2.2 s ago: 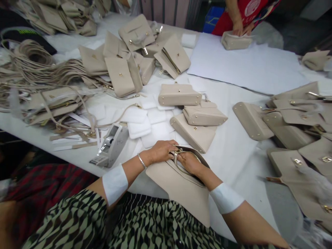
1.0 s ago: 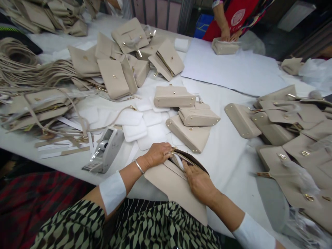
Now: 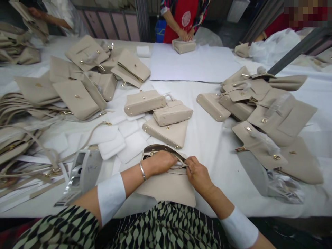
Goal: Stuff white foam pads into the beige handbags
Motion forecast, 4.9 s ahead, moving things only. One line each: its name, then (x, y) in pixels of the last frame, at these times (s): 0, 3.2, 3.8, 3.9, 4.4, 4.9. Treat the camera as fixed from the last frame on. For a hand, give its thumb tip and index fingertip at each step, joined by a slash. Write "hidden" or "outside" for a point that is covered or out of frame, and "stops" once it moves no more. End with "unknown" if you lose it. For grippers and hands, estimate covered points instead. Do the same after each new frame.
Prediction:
beige handbag: (167, 178) (160, 175) (160, 180) stops
left hand: (172, 162)/(173, 165) (154, 164)/(156, 157) (156, 160)/(157, 155) (155, 161)/(157, 154) (155, 159)/(155, 156) (155, 157)/(154, 155)
right hand: (189, 166)/(184, 164) (166, 167)/(164, 164) (164, 155)/(157, 151) (158, 156)/(150, 151) (153, 156)/(155, 156) (158, 155)/(161, 158)

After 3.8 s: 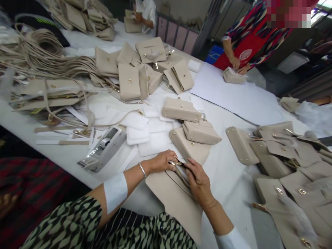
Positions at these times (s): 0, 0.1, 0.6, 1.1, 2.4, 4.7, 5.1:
left hand: (176, 172)/(179, 167) (175, 172)/(180, 166) (177, 171)/(177, 167) (177, 169)/(175, 165) (178, 175)/(176, 173) (158, 172)/(156, 165) (159, 172)/(158, 164)
right hand: (189, 172)/(184, 164) (183, 170)/(177, 161) (177, 167)/(178, 167) (180, 168)/(182, 173) (201, 193)/(205, 202) (273, 144)/(272, 137) (202, 138)/(200, 125)

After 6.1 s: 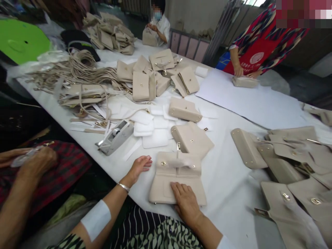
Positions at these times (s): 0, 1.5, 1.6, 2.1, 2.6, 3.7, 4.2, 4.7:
beige handbag: (177, 180) (164, 189) (169, 189) (163, 186) (164, 185) (168, 196) stops
white foam pad: (156, 139) (156, 139) (156, 139) (156, 139) (156, 139) (156, 139) (156, 137) (158, 123)
left hand: (150, 156)/(151, 159) (149, 173)/(155, 171) (167, 182)/(170, 178) (188, 191)/(190, 186) (194, 190)/(194, 185) (157, 158)/(157, 157) (158, 147)/(156, 135) (155, 128)/(156, 125)
right hand: (175, 204)/(169, 185) (185, 211)/(174, 199) (181, 215)/(173, 198) (185, 196)/(189, 176) (187, 189)/(187, 177) (193, 195)/(186, 181) (195, 185)/(191, 176) (198, 175)/(193, 170)

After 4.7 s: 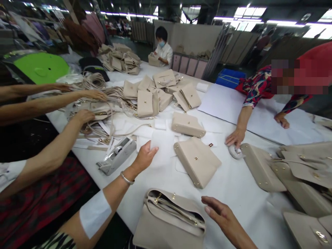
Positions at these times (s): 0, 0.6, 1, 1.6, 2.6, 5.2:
beige handbag: (170, 221) (170, 221) (170, 221) (173, 234) (174, 228) hidden
white foam pad: (160, 142) (199, 208) outside (210, 236) (199, 208) hidden
left hand: (158, 148)/(159, 144) (196, 238)/(191, 185) outside (161, 226)/(163, 218) (161, 214)/(164, 211) (224, 174)/(229, 168)
right hand: (205, 205)/(200, 197) (206, 226)/(198, 212) outside (218, 239)/(218, 230) (210, 215)/(207, 209) unknown

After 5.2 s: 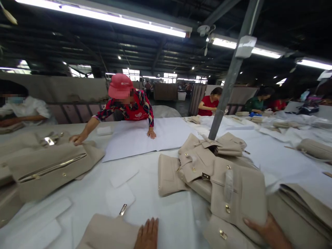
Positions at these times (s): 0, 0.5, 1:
beige handbag with wrapped handle: hidden (195, 145) (184, 144)

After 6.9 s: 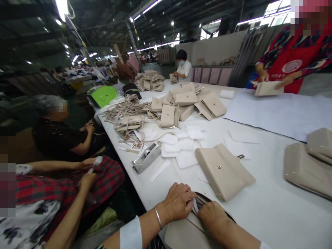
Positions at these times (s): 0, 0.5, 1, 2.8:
beige handbag: (195, 227) (199, 236) (201, 240) (208, 227)
white foam pad: (196, 205) (192, 200) hidden (205, 208)
left hand: (191, 203)/(196, 197) (187, 201)/(192, 194) (181, 200)/(188, 190) (193, 200)/(196, 198)
right hand: (206, 217)/(202, 218) (195, 202)/(196, 207) (195, 203)/(191, 205) (218, 234)/(211, 216)

